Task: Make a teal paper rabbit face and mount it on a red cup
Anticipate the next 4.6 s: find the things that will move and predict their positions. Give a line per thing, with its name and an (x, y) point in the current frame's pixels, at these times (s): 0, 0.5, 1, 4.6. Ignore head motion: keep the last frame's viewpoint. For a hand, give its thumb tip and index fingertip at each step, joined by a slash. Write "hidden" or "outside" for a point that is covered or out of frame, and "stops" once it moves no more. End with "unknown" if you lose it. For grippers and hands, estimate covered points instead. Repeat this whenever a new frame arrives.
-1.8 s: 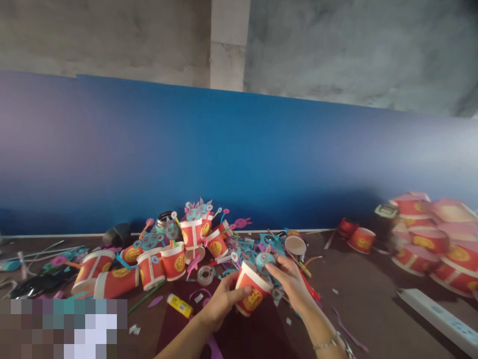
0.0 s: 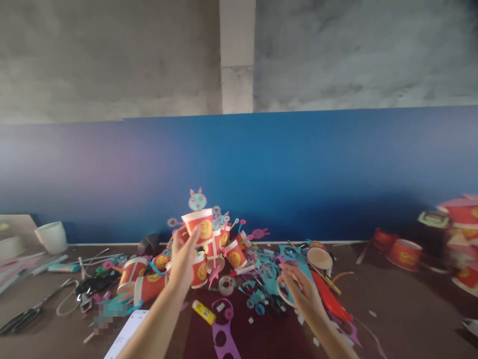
red paper cup with teal rabbit face: (199, 226) (184, 237) (169, 247) (169, 247)
teal paper sheet with cut-out holes: (297, 262) (297, 262) (297, 262) (262, 275)
right hand: (283, 273)/(279, 268) (280, 275)/(277, 273) (276, 280)/(276, 290) (280, 280)/(273, 275)

